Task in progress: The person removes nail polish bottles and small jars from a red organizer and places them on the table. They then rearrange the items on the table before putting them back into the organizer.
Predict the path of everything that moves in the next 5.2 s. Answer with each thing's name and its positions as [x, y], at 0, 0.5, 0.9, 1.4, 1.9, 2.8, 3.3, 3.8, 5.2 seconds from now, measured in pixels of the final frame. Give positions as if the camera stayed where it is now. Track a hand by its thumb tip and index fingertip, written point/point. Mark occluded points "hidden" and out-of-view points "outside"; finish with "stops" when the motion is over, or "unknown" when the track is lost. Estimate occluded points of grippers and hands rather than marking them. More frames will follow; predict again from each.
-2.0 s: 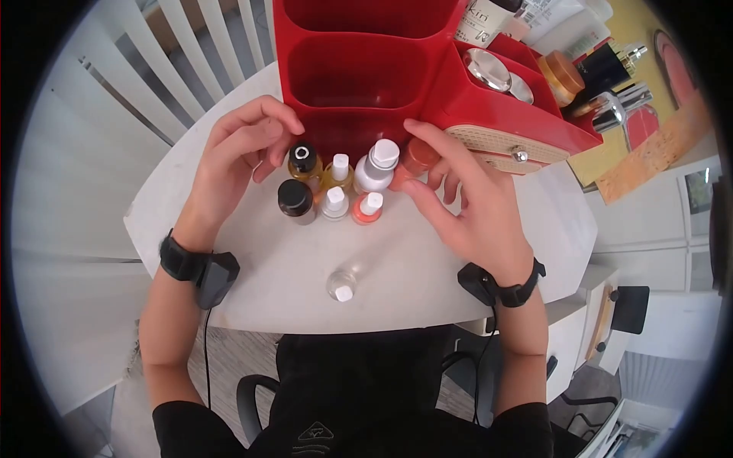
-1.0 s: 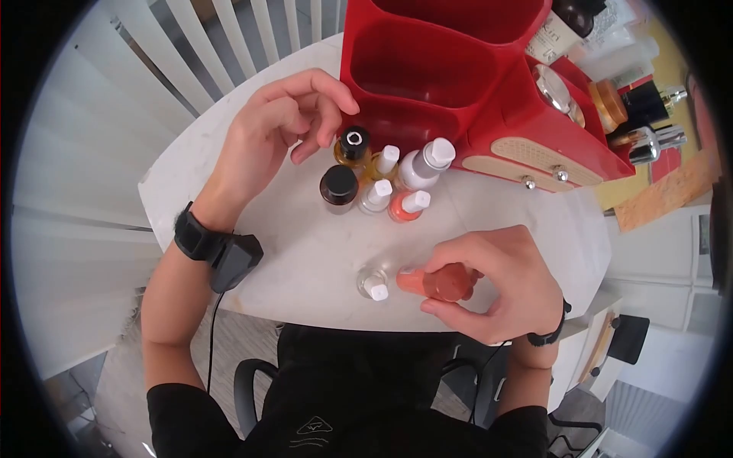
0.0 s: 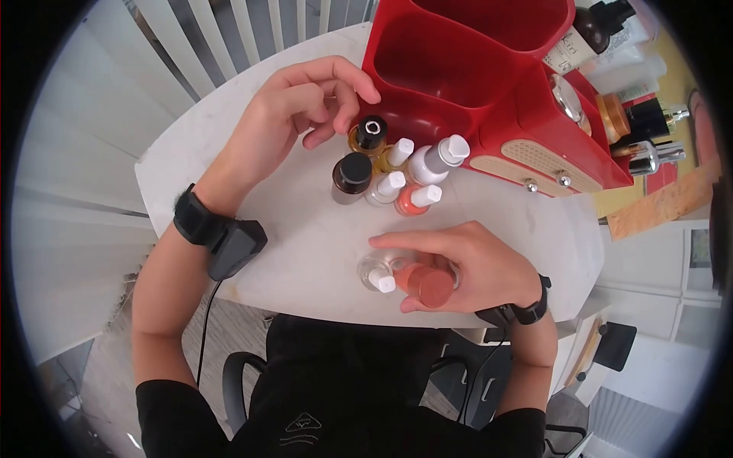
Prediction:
coral nail polish with white cap: [418, 199] [418, 199] [418, 199] [418, 199] [429, 224] [442, 271] [439, 285] stops
white bottle with silver collar: [439, 160] [439, 160] [439, 160] [439, 160] [439, 160] [439, 160] [439, 160] [439, 160] [464, 219]
left hand: [312, 113]/[366, 101] [316, 116]/[366, 105] [332, 105]/[362, 106] [339, 92]/[353, 106] [327, 98]/[357, 95] [309, 114]/[358, 87] [310, 120]/[359, 93] [303, 125]/[363, 88] [295, 126]/[343, 87]
right hand: [407, 305]/[379, 248] [401, 311]/[369, 259] [437, 287]/[407, 249] [443, 230]/[438, 191] [435, 233]/[433, 215] [451, 281]/[451, 268] [446, 298]/[441, 277] [473, 262]/[462, 229] [457, 242]/[458, 208]

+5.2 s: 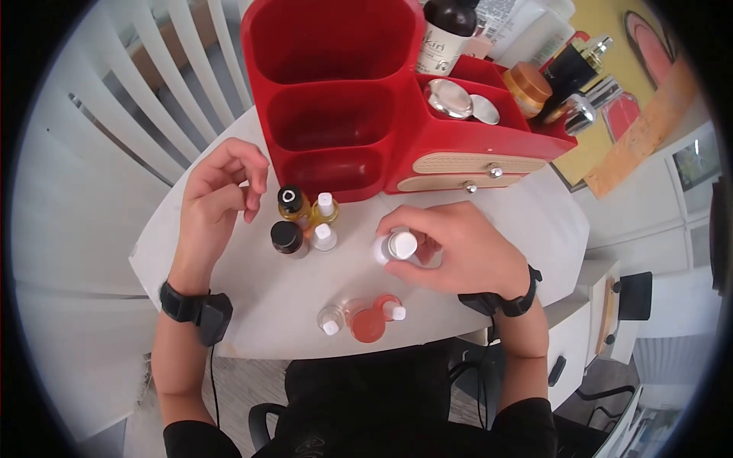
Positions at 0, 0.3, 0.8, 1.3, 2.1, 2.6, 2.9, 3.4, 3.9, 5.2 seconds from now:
white bottle with silver collar: [394, 246] [409, 263] [418, 289] [421, 298] stops
yellow nail polish with white cap: [325, 207] [325, 207] [325, 207] [325, 207] [325, 207] [325, 207] [334, 207] [374, 246] [379, 277] [386, 286]
left hand: [235, 208]/[259, 167] [236, 207]/[261, 168] [241, 205]/[268, 167] [244, 204]/[272, 166] stops
right hand: [401, 266]/[392, 236] [412, 284]/[404, 257] [424, 309]/[414, 272] [427, 318]/[420, 281] [429, 262]/[415, 233] [359, 228]/[319, 187] [347, 218]/[332, 197] [390, 258]/[380, 239] [387, 283]/[378, 266] [344, 252]/[319, 220]

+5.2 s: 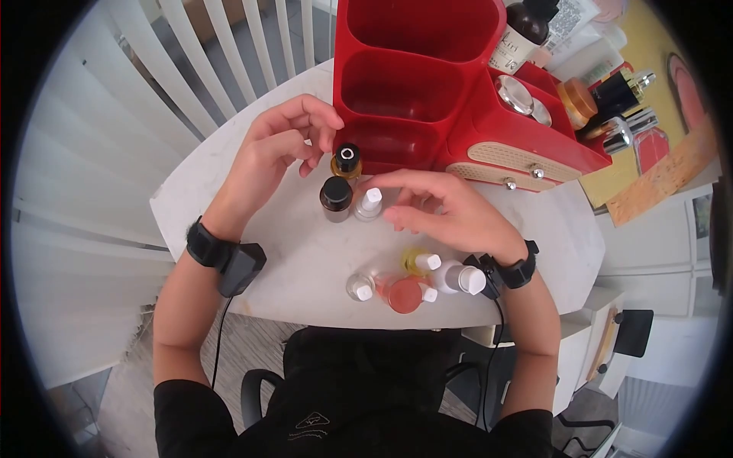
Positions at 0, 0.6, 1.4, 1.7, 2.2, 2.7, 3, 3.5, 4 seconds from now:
clear nail polish with white cap: [370, 203] [385, 216] [422, 215] [417, 217] [416, 219] [402, 239] [389, 256] stops
left hand: [299, 153]/[334, 130] [310, 123]/[326, 131] [305, 139]/[325, 132] [306, 138]/[326, 132] [302, 141]/[326, 131] [295, 152]/[326, 132] stops
right hand: [388, 222]/[367, 187] [389, 230]/[381, 209] [425, 230]/[420, 210] [421, 233]/[417, 212] [424, 233]/[416, 212] [421, 234]/[398, 226] [419, 239]/[389, 240] [394, 182]/[363, 136] [368, 186]/[357, 151]

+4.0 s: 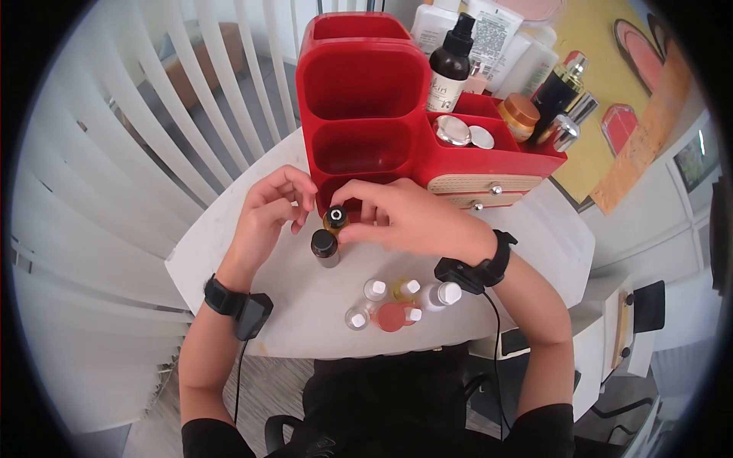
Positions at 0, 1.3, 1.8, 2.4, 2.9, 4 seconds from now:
amber dropper bottle with black cap: [336, 220] [430, 267] stops
dark brown bottle with black cap: [325, 247] [325, 247] [325, 247] [350, 236] [404, 242] [391, 266]
right hand: [349, 233]/[336, 205] [459, 270]/[429, 248] [430, 233]/[399, 211] [370, 238]/[353, 221] [424, 239]/[413, 220] [442, 283]/[428, 252]

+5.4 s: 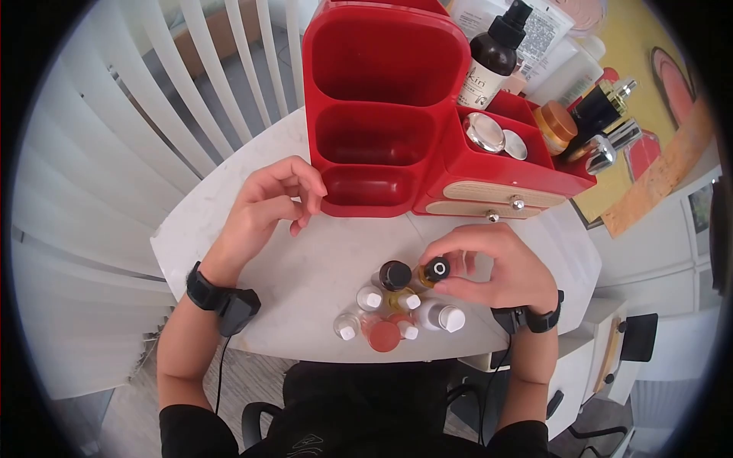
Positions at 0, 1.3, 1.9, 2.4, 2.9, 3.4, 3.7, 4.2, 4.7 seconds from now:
amber dropper bottle with black cap: [432, 273] [434, 266] [417, 221] [415, 216] stops
dark brown bottle with black cap: [392, 276] [392, 276] [392, 276] [392, 276] [392, 276] [396, 275] [388, 251] [381, 217] [382, 220]
left hand: [289, 216]/[316, 196] [291, 219]/[320, 199] [291, 231]/[331, 207] [301, 231]/[337, 213] [304, 229]/[335, 213] [300, 233]/[339, 216] [298, 231]/[338, 213] [303, 228]/[337, 214] [307, 233]/[342, 220]
right hand: [441, 290]/[428, 262] [440, 284]/[430, 258] [423, 239]/[420, 208] [419, 235]/[419, 196] [423, 277]/[407, 241] [411, 291]/[398, 264] [406, 262]/[396, 237] [394, 220]/[391, 194] [445, 327]/[431, 280]

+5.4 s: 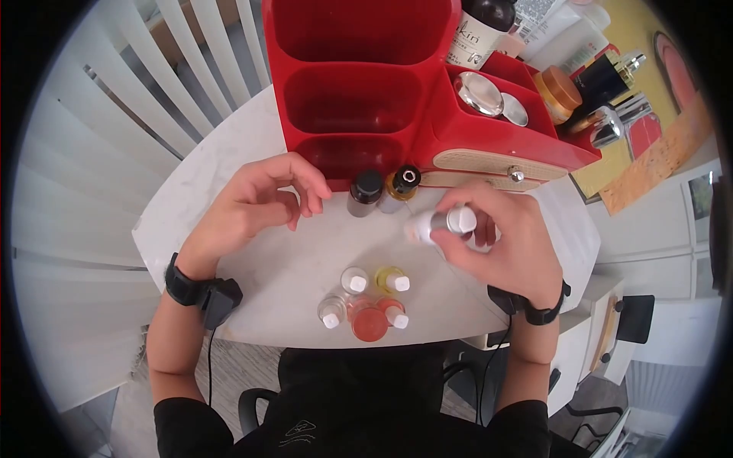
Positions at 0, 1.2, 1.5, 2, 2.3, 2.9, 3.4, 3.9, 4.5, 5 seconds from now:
white bottle with silver collar: [443, 224] [436, 196] stops
yellow nail polish with white cap: [393, 281] [393, 281] [393, 281] [435, 257] [459, 223] [455, 203] stops
right hand: [436, 246]/[447, 222] [423, 275]/[422, 257] [409, 298]/[395, 284] [449, 261]/[444, 249] [472, 229]/[470, 214] [465, 204]/[465, 189] [468, 207]/[468, 186] [439, 275]/[434, 251] [400, 321]/[389, 289] [398, 331]/[390, 293]

